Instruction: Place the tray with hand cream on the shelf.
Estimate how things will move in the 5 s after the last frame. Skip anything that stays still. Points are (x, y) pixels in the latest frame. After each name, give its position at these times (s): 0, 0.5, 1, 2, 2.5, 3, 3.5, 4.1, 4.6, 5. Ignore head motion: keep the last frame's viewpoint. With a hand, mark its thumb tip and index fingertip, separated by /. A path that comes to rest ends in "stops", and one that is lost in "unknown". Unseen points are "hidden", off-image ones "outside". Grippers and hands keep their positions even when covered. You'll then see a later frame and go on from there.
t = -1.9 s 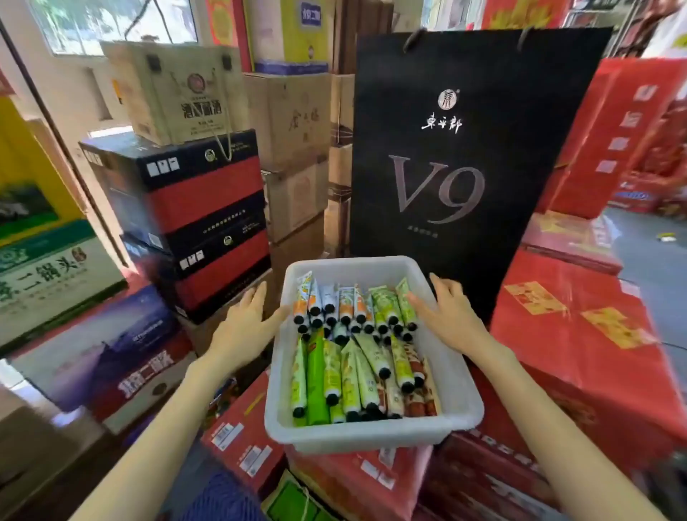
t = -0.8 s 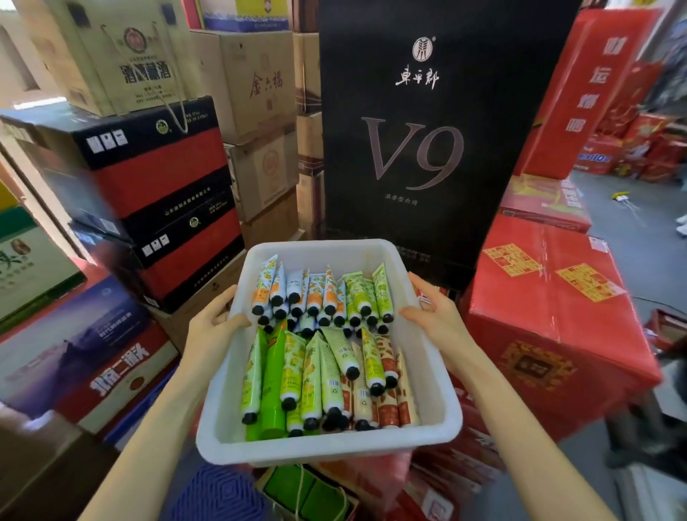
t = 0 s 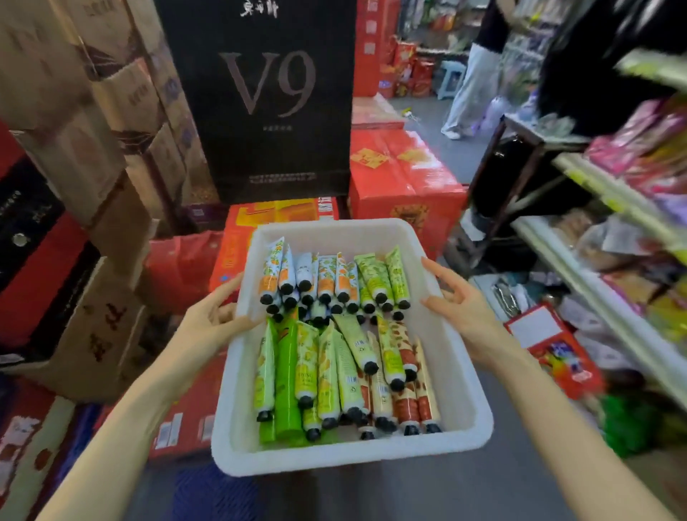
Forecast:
white plastic tray of hand creams: (346, 344) (603, 469) outside hidden hidden hidden hidden hidden hidden hidden
orange hand cream tube: (342, 277) (644, 406) outside hidden hidden hidden hidden hidden hidden hidden
orange hand cream tube: (272, 271) (557, 348) outside hidden hidden hidden hidden hidden hidden hidden
left hand: (257, 320)/(249, 271) (511, 379)/(526, 334) outside unknown
right hand: (420, 297)/(418, 260) outside unknown

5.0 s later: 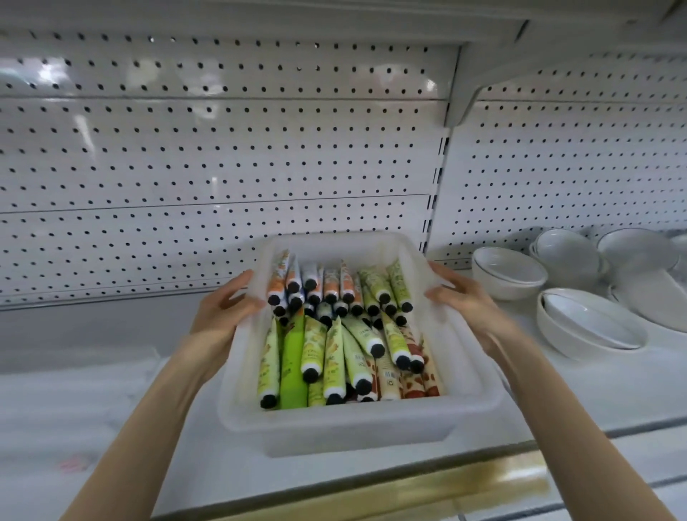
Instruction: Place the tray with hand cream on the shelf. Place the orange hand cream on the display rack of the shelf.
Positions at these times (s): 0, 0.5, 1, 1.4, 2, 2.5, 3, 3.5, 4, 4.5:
orange hand cream tube: (347, 283) (344, 280) (344, 281) (344, 281) (344, 281) (332, 278) (313, 234) (285, 220) (247, 242) (206, 265)
left hand: (264, 300)/(257, 269) (263, 297)/(257, 266) (254, 282)/(242, 247) (257, 278)/(249, 246) (259, 272)/(254, 246) (273, 263)/(270, 238) (286, 232)/(288, 220) (286, 212)/(292, 205) (248, 224)/(252, 230) (206, 244)/(210, 250)
right hand: (424, 295)/(425, 266) (421, 289)/(421, 263) (421, 281)/(424, 265) (401, 239)/(393, 222) (340, 276)/(357, 269) (330, 293)/(338, 287) (305, 258)/(319, 243) (301, 231)/(306, 231) (315, 254)/(311, 250) (274, 263)/(278, 265)

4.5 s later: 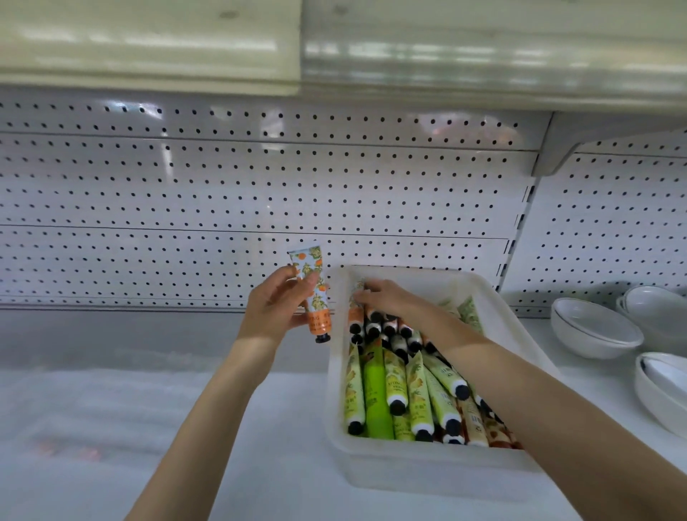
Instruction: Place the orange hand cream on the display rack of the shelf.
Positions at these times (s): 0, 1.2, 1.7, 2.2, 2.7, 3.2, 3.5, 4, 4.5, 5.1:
orange hand cream tube: (313, 293) (163, 357) outside outside outside outside outside outside outside outside
orange hand cream tube: (356, 313) (287, 350) (32, 492) outside outside (23, 352) (34, 345) (43, 336) outside (8, 334)
clear acrylic display rack: hidden hidden (21, 406) (21, 406) (21, 406) outside outside outside stops
left hand: (314, 274)/(317, 280) (163, 333)/(180, 329) outside outside outside outside outside outside outside outside
right hand: (355, 294)/(355, 296) (296, 313)/(297, 301) (56, 424)/(44, 408) outside outside (38, 338)/(17, 330) (46, 328)/(30, 320) (43, 320)/(39, 310) outside outside/(9, 313)

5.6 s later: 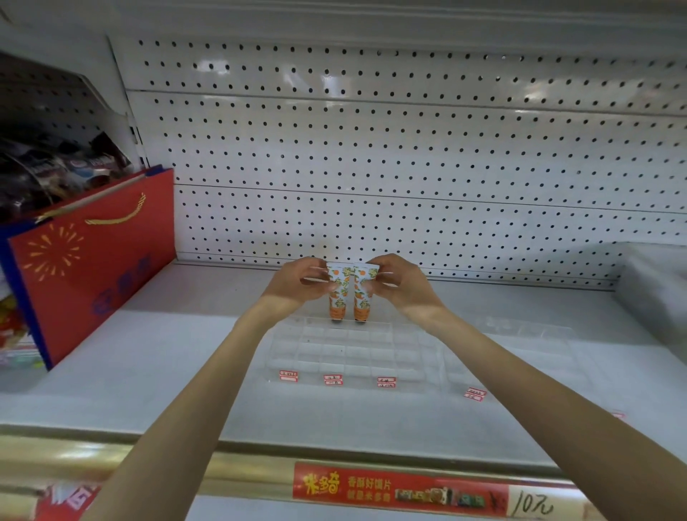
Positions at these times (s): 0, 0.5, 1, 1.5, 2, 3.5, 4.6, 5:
orange hand cream tube: hidden hidden hidden hidden hidden (686, 289) outside outside
left hand: (338, 285)/(333, 271) (312, 237)/(299, 202) (407, 263)/(385, 215) (657, 327)/(597, 271) outside/(678, 263) outside/(666, 244) outside outside
right hand: (363, 282)/(365, 267) (429, 244)/(441, 209) (567, 315)/(591, 264) outside outside outside/(677, 280) outside outside/(671, 282)

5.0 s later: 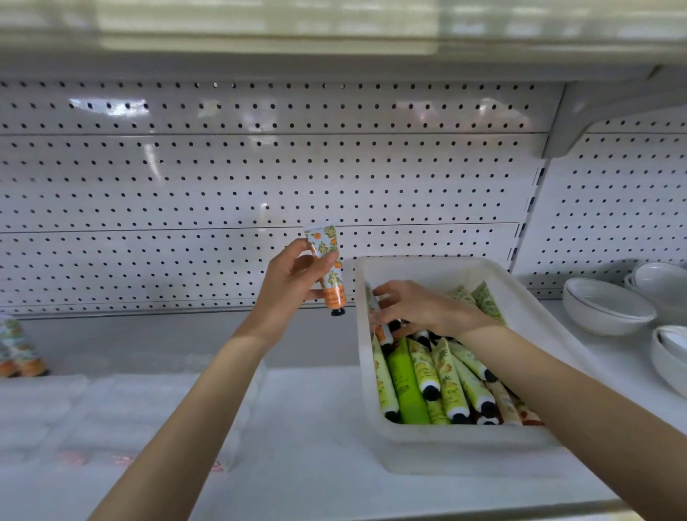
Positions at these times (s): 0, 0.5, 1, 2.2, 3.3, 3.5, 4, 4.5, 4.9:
orange hand cream tube: (328, 270) (297, 272) (271, 281) outside outside outside outside stops
orange hand cream tube: (379, 319) (364, 303) (289, 296) outside outside outside outside outside outside
left hand: (333, 253)/(334, 248) (302, 252)/(306, 247) (276, 256)/(281, 254) (8, 395)/(8, 377) outside outside outside outside outside
right hand: (369, 323)/(369, 297) (368, 304)/(364, 286) (334, 280)/(336, 258) (116, 384)/(137, 352) outside outside outside outside/(5, 350) outside/(6, 350)

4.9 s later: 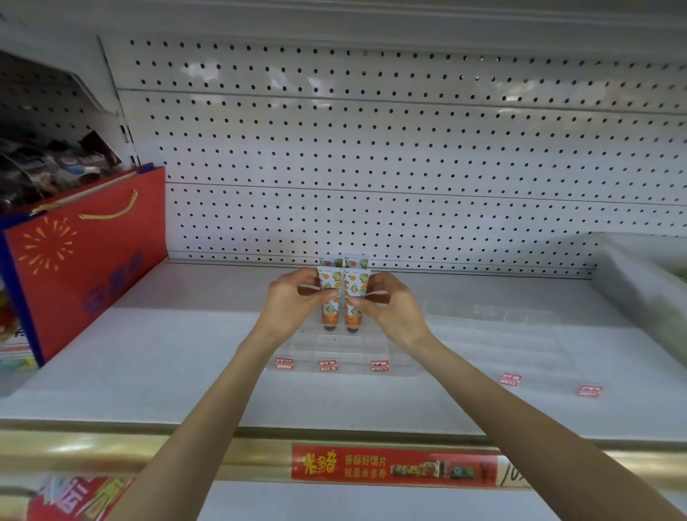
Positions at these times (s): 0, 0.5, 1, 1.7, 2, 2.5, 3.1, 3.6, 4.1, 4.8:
orange hand cream tube: hidden hidden hidden hidden hidden hidden (682, 280) (676, 254) outside (666, 228)
left hand: (334, 291)/(330, 277) (295, 223)/(281, 206) (481, 251)/(451, 209) outside/(639, 290) outside/(668, 265) outside/(646, 237) (665, 247)/(627, 230) (680, 244)/(647, 231) outside (679, 212)/(664, 217)
right hand: (350, 298)/(361, 285) (416, 241)/(421, 226) (593, 277)/(608, 229) outside outside outside outside/(681, 271) (680, 266)/(667, 261) outside/(671, 235) (656, 268)/(648, 266)

